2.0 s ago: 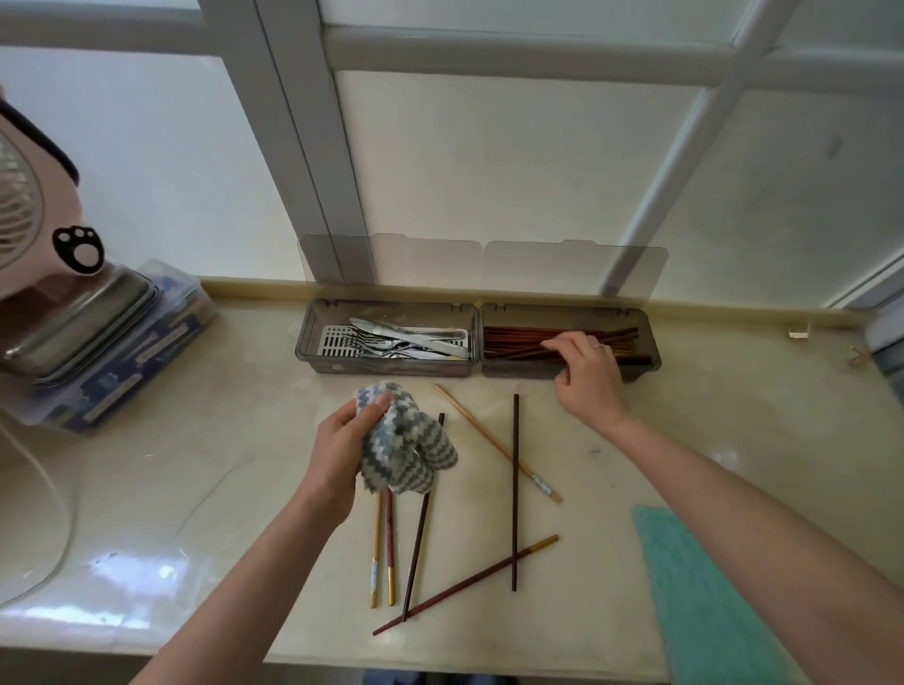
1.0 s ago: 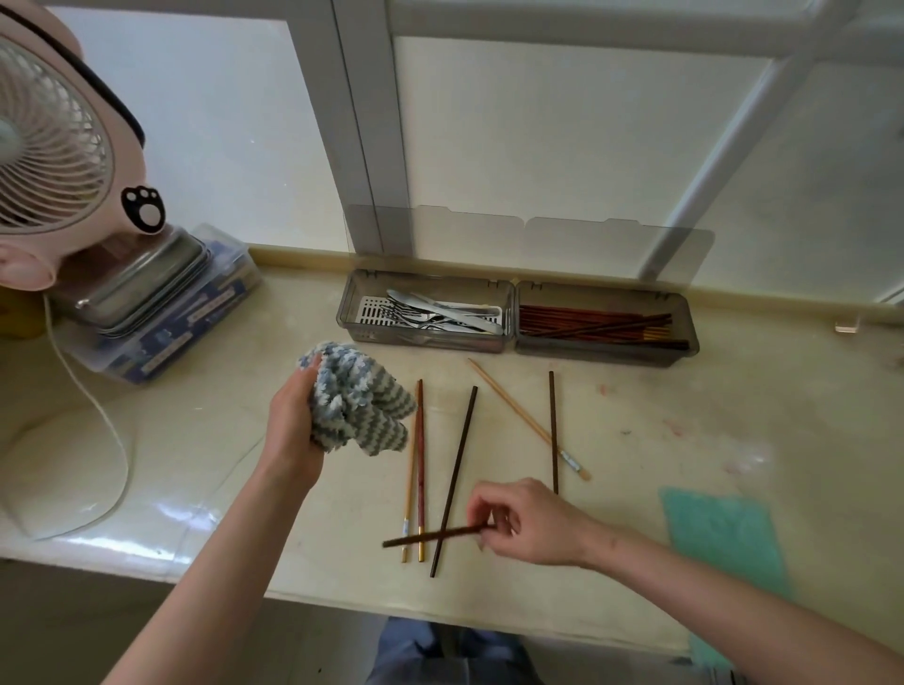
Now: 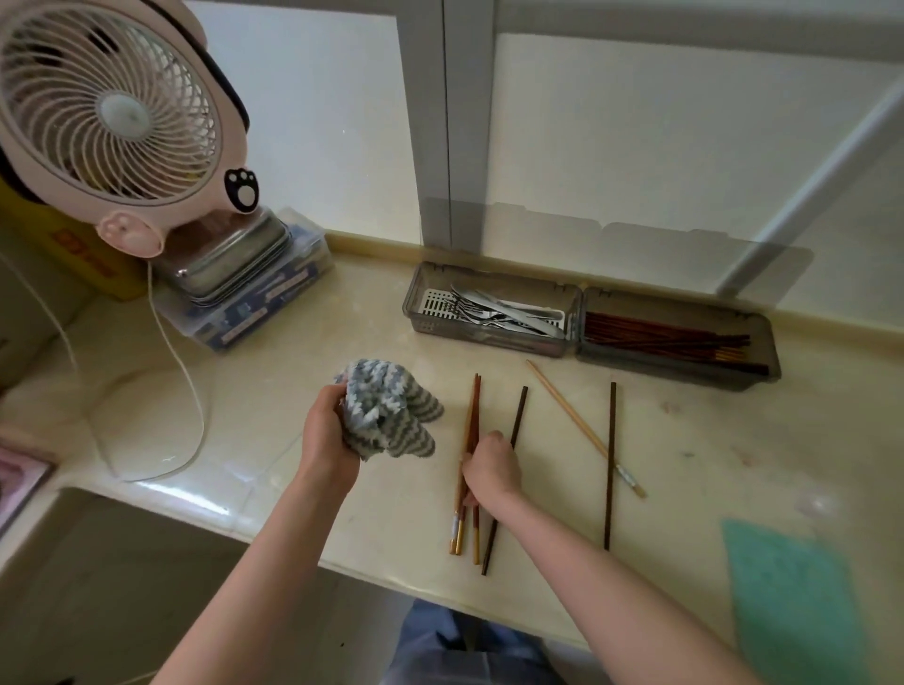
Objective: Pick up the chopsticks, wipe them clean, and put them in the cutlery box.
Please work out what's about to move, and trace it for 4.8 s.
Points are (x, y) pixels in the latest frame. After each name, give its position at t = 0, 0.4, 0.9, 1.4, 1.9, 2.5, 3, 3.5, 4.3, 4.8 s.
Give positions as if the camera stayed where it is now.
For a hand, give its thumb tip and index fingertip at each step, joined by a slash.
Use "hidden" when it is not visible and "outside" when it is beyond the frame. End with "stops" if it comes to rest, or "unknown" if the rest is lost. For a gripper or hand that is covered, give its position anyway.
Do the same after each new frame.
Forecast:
grey and white striped cloth: (384, 410) (403, 411) (473, 406) (507, 435) (445, 362) (477, 379) (502, 423) (520, 421) (534, 439) (520, 432)
red chopstick with gold end: (466, 463) (490, 447) (506, 441) (534, 461) (515, 464) (516, 452) (500, 395) (543, 342) (707, 318) (676, 337)
red chopstick with gold end: (476, 473) (499, 453) (509, 453) (531, 465) (514, 464) (514, 452) (497, 396) (538, 342) (704, 319) (672, 343)
left hand: (352, 388)/(377, 381) (387, 398)/(410, 390) (463, 397)/(482, 392) (526, 425)/(518, 427) (438, 330)/(439, 337) (479, 361)/(472, 367) (504, 393)/(493, 403) (538, 413)/(529, 410) (541, 408)/(543, 418) (522, 400)/(526, 406)
right hand: (467, 454)/(476, 455) (491, 444)/(490, 446) (491, 432)/(485, 444) (509, 458)/(493, 468) (529, 518)/(525, 543) (524, 497)/(494, 505) (518, 470)/(504, 485) (576, 417)/(574, 406) (706, 324)/(697, 319) (667, 343)/(660, 338)

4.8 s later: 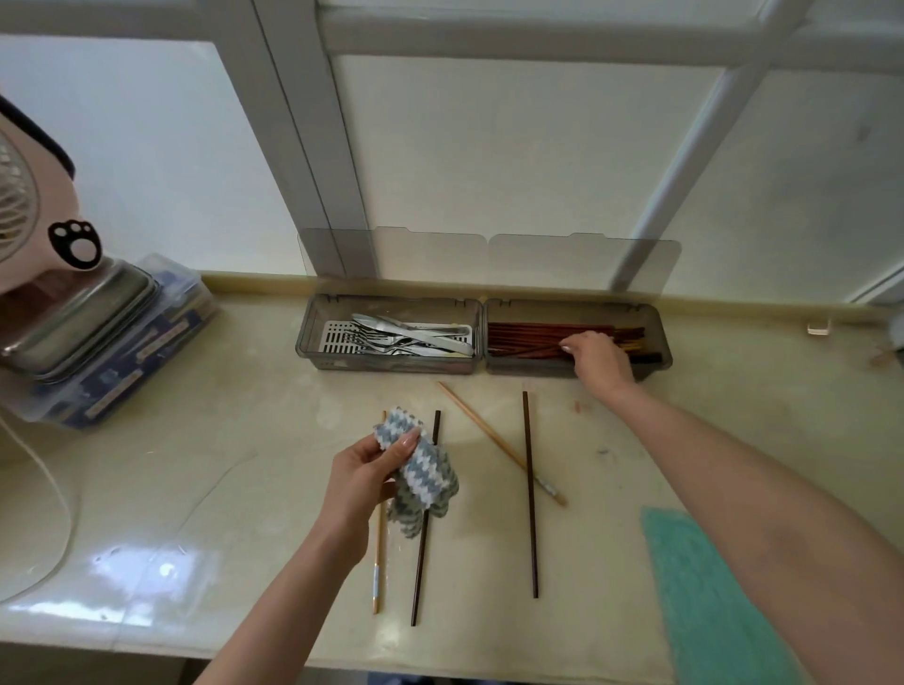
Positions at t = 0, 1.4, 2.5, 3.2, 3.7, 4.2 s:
grey and white striped cloth: (418, 473) (332, 458) (412, 508) (408, 522) (336, 507) (349, 456)
dark brown chopstick: (531, 494) (432, 519) (393, 534) (433, 460) (436, 416) (416, 371)
dark brown chopstick: (425, 520) (426, 520) (398, 537) (438, 464) (441, 420) (417, 378)
left hand: (416, 439)/(423, 442) (293, 431)/(324, 418) (427, 480)/(431, 487) (424, 498)/(415, 501) (342, 480)/(345, 481) (334, 428)/(367, 432)
right hand: (568, 345)/(563, 340) (435, 454)/(443, 444) (415, 429)/(422, 426) (487, 371)/(488, 380) (521, 337)/(518, 354) (505, 353)/(498, 354)

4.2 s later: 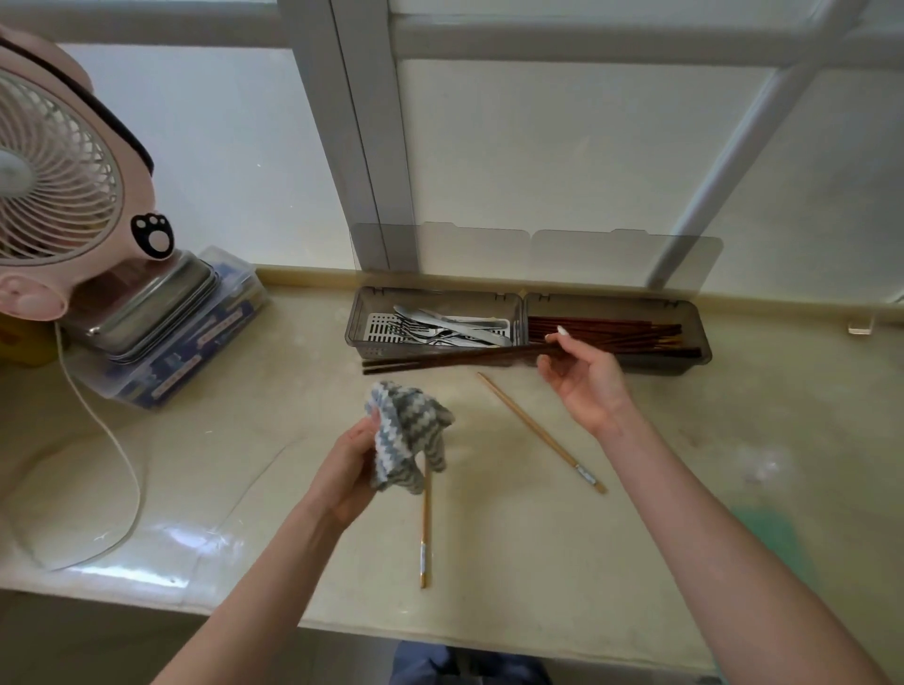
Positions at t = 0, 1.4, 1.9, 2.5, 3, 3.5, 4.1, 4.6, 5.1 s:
grey and white striped cloth: (405, 435) (447, 418) (485, 421) (488, 457) (397, 436) (344, 447) (356, 447) (421, 418) (392, 390)
dark brown chopstick: (473, 354) (412, 375) (484, 334) (632, 326) (617, 318) hidden hidden hidden hidden
dark brown chopstick: (473, 362) (415, 374) (487, 334) (632, 330) (617, 322) hidden hidden hidden hidden
light wooden chopstick: (542, 432) (542, 432) (542, 432) (542, 432) (545, 429) (422, 490) (427, 450) (439, 458) (439, 447)
light wooden chopstick: (427, 497) (427, 497) (427, 497) (427, 497) (427, 497) (409, 490) (399, 454) (383, 465) (404, 455)
left hand: (393, 407)/(420, 413) (444, 402)/(451, 404) (512, 416)/(487, 427) (500, 442)/(492, 443) (378, 413)/(391, 411) (311, 416)/(336, 420) (334, 418)/(369, 421) (424, 395)/(427, 399) (384, 363)/(379, 368)
right hand: (552, 341)/(547, 342) (475, 449)/(470, 428) (528, 371)/(518, 359) (647, 326)/(633, 320) (544, 419)/(549, 408) (418, 496)/(434, 481) (428, 453)/(426, 452) (422, 444)/(423, 485) (468, 476)/(471, 504)

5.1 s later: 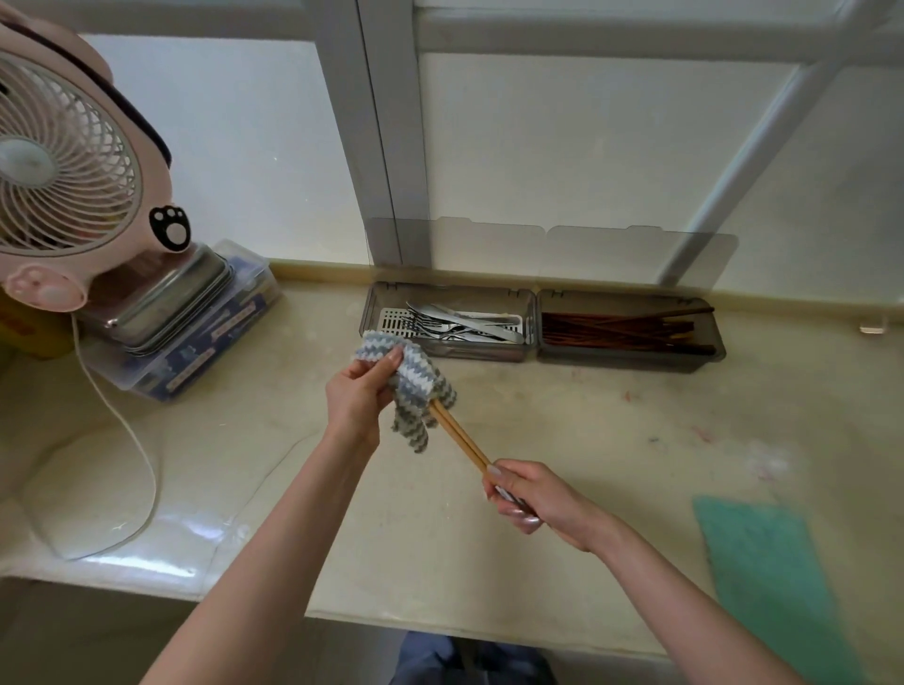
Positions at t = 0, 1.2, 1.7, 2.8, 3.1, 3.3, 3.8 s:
grey and white striped cloth: (411, 383) (471, 436) (512, 457) (553, 454) (552, 449) (551, 451) (541, 444)
light wooden chopstick: (460, 439) (457, 372) (566, 358) (628, 325) (625, 322) (631, 321) (624, 329)
light wooden chopstick: (456, 441) (462, 371) (575, 356) (632, 318) (629, 317) stops
left hand: (403, 356)/(398, 362) (476, 429)/(475, 431) (529, 453)/(502, 462) (564, 437)/(556, 441) (560, 432)/(558, 433) (558, 433)/(556, 434) (550, 426)/(548, 429)
right hand: (485, 470)/(489, 497) (503, 437)/(505, 433) (540, 380)/(532, 380) (622, 334)/(617, 317) (616, 332)/(604, 318) (627, 328)/(615, 316) (634, 333)/(627, 328)

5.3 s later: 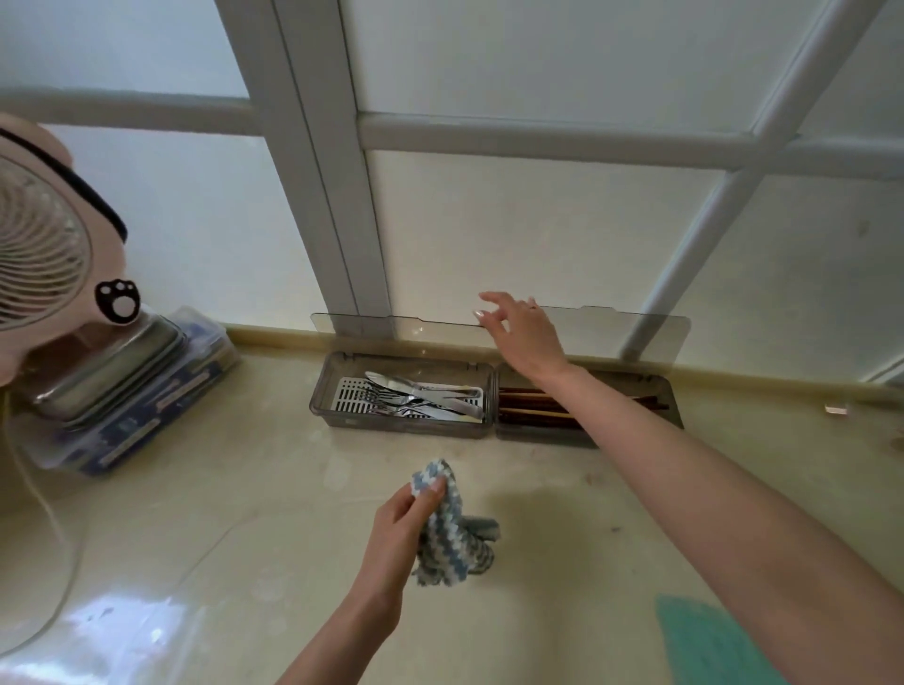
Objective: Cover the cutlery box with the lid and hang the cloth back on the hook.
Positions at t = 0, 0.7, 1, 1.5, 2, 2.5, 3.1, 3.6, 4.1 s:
grey and white striped cloth: (448, 528) (463, 532) (456, 463) (452, 323) (432, 221) (440, 44) outside outside outside
translucent grey box lid: (407, 336) (401, 390) stops
translucent grey box lid: (596, 336) (589, 403) stops
left hand: (447, 480)/(460, 490) (476, 481)/(480, 487) (458, 432)/(468, 413) (421, 279)/(418, 247) (334, 26)/(441, 142) outside outside outside (522, 377)/(526, 373)
right hand: (478, 310)/(481, 294) (541, 354)/(540, 351) (467, 416)/(454, 416) (491, 266)/(491, 279) (532, 111)/(550, 149) outside outside outside (628, 367)/(627, 340)

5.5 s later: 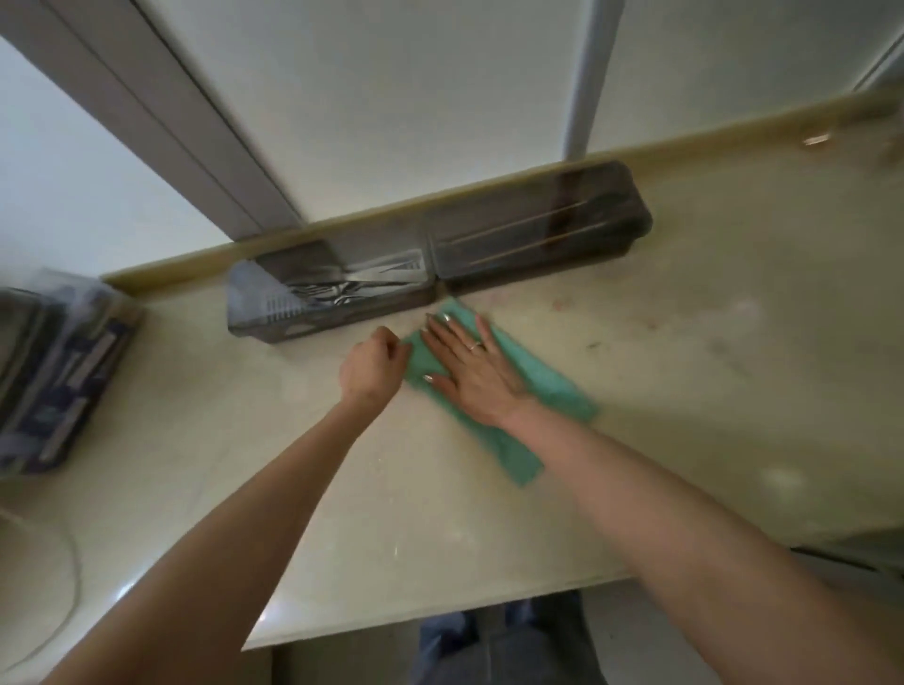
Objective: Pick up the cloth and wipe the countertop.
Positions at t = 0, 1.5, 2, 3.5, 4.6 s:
green cloth: (497, 391) (266, 557) (433, 481) (215, 596) (598, 403)
left hand: (404, 343)/(394, 347) (319, 512)/(266, 501) (506, 473)/(456, 417) (230, 623)/(182, 591) (576, 449)/(566, 404)
right hand: (429, 376)/(429, 336) (338, 503)/(340, 494) (525, 480)/(522, 474) (235, 635)/(210, 590) (629, 431)/(634, 388)

